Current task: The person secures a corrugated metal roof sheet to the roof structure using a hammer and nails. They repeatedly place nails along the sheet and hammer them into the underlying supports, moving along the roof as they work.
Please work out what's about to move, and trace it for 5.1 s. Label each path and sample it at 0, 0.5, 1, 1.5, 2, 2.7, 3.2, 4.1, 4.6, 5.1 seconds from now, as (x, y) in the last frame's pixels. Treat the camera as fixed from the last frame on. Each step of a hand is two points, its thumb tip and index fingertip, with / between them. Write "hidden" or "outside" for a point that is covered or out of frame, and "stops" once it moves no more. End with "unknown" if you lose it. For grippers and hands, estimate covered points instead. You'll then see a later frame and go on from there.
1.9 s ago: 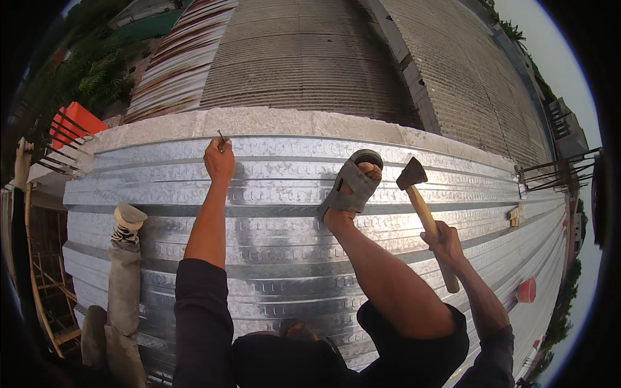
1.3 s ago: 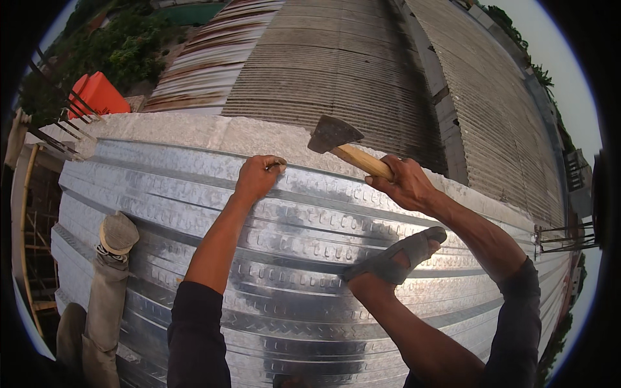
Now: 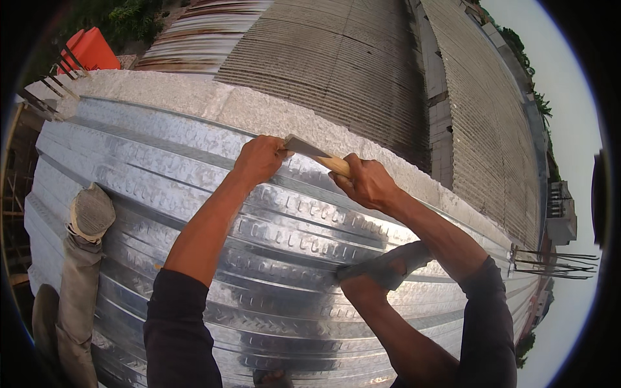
hatchet with wooden handle: (322, 158) (316, 162) (318, 155) (383, 147) (396, 137) (316, 209) (324, 233) (360, 169) (347, 164) (331, 143)
left hand: (290, 153)/(291, 151) (286, 156)/(284, 153) (284, 159)/(278, 153) (283, 165)/(278, 156) (255, 170)/(255, 167) (238, 174)/(239, 159) (241, 171)/(243, 160) (246, 172)/(246, 159) (246, 169)/(245, 158) (225, 211)/(211, 234)
right hand: (336, 180)/(352, 168) (332, 183)/(346, 172) (334, 177)/(346, 164) (382, 166)/(397, 163) (398, 155)/(409, 152) (335, 209)/(336, 182) (334, 203)/(335, 178) (374, 184)/(380, 159) (365, 183)/(371, 162) (346, 158)/(350, 139)

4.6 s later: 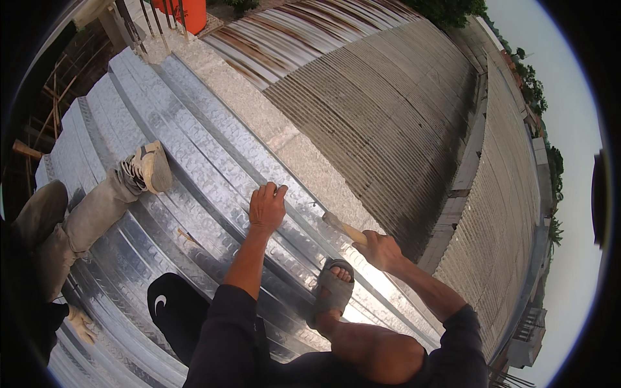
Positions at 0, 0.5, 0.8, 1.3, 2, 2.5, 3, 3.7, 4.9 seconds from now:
hatchet with wooden handle: (349, 231) (346, 210) (371, 203) (356, 197) (340, 211) (340, 215) (347, 229) (350, 251) (372, 256)
metal nail: hidden hidden hidden hidden hidden hidden hidden (218, 220) (320, 220)
left hand: (280, 199)/(284, 191) (251, 220)/(231, 229) (250, 218)/(231, 229) (252, 218)/(233, 228) (255, 218)/(233, 227) (252, 214)/(229, 223) (253, 217)/(231, 226) (227, 218)/(218, 215) (326, 222)/(323, 221)
right hand: (355, 249)/(366, 237) (351, 226)/(360, 213) (342, 231)/(348, 218) (338, 228)/(347, 216) (351, 227)/(361, 217) (348, 227)/(360, 217) (341, 242)/(346, 227) (346, 258)/(346, 264) (365, 263)/(366, 267)

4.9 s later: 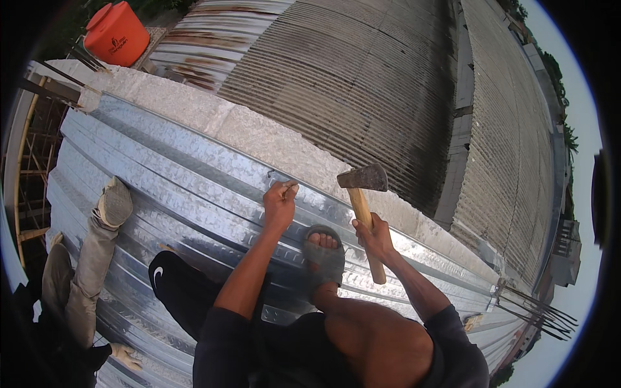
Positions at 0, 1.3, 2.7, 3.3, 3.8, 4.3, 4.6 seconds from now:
hatchet with wooden handle: (362, 210) (354, 219) (350, 202) (463, 293) (366, 200) (336, 178) (330, 173)
metal nail: (289, 187) (300, 195) (292, 198) (292, 216) (293, 232) stops
left hand: (297, 187)/(295, 186) (309, 193)/(315, 186) (307, 190)/(306, 184) (299, 210)/(294, 201) (291, 212)/(286, 202) (298, 239)/(275, 237) (294, 239)/(271, 238)
right hand: (354, 221)/(359, 224) (348, 227)/(355, 213) (353, 217)/(367, 208) (449, 303)/(458, 303) (373, 219)/(381, 203) (353, 191)/(353, 171) (346, 196)/(349, 175)

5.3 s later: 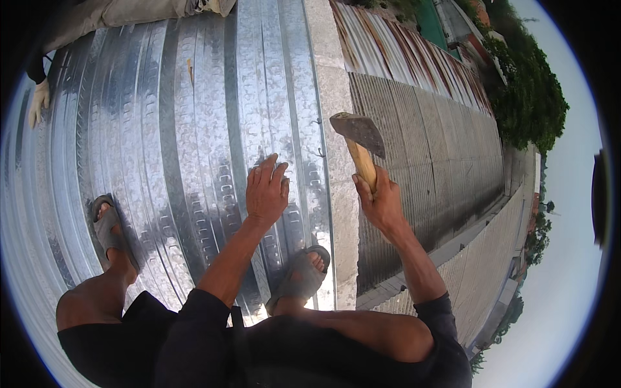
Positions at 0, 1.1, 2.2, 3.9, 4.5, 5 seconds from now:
hatchet with wooden handle: (362, 160) (363, 175) (337, 143) (342, 166) (336, 149) (342, 159)
left hand: (288, 180)/(285, 163) (317, 151)/(315, 148) (320, 154)/(318, 153) (285, 191)/(276, 174) stops
right hand: (355, 181)/(368, 171) (361, 194)/(370, 192) (344, 169)/(358, 165) (346, 188)/(359, 183) (340, 169)/(356, 165) (344, 178)/(359, 176)

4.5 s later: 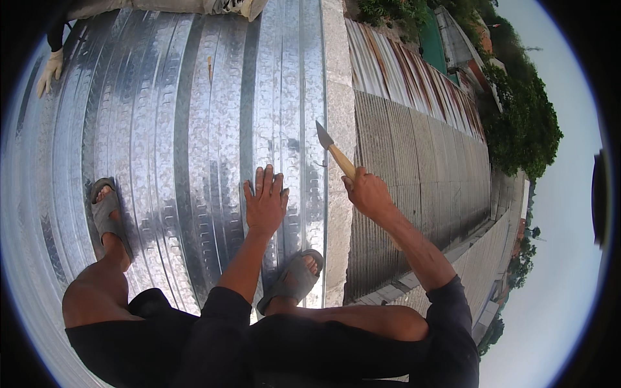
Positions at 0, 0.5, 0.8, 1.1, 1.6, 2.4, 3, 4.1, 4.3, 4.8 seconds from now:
hatchet with wooden handle: (343, 161) (347, 171) (366, 159) (350, 147) (349, 148) (345, 185) (358, 189) (352, 195) (396, 174) (369, 170)
left hand: (286, 192)/(280, 175) (287, 196)/(280, 179) (291, 193)/(285, 176) (286, 193)/(279, 175) (285, 192)/(280, 174) (288, 193)/(283, 175) (286, 194)/(281, 176) (318, 235)/(316, 203) stops
right hand: (344, 180)/(359, 178) (347, 189)/(360, 188) (357, 176)/(366, 175) (346, 167)/(361, 169) (346, 168)/(361, 168) (343, 198)/(356, 195) (347, 193)/(359, 196) (342, 200)/(348, 205) (379, 179)/(377, 185) (358, 180)/(364, 187)

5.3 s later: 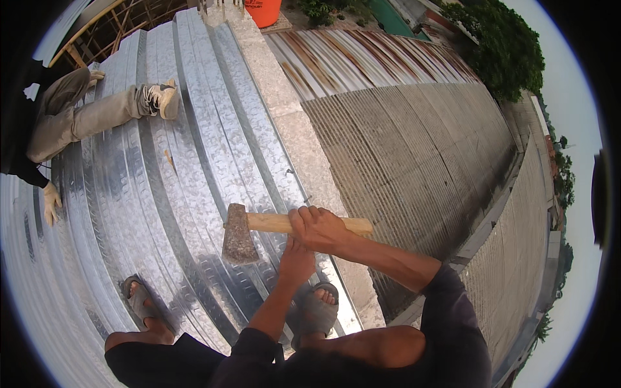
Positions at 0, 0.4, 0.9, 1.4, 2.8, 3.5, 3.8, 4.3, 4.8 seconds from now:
hatchet with wooden handle: (274, 224) (264, 224) (297, 194) (278, 178) (369, 208) (346, 221) (336, 217) (333, 200) (318, 182)
metal nail: (289, 172) (289, 172) hidden hidden hidden (289, 170) (292, 158) (300, 168) (300, 168)
left hand: (313, 255)/(310, 238) (315, 256)/(312, 240) (315, 256)/(313, 237) (313, 254)/(313, 237) (282, 172)/(284, 167) (283, 168)/(278, 166) (290, 165)/(290, 166) (290, 197)/(285, 185) (289, 211)/(286, 204)
right hand: (303, 220)/(305, 209) (290, 223)/(293, 213) (308, 209)/(318, 197) (300, 193)/(310, 179) (358, 218)/(365, 224) (338, 232)/(342, 239) (328, 231)/(333, 237) (333, 217)/(345, 218) (317, 199)/(330, 194)

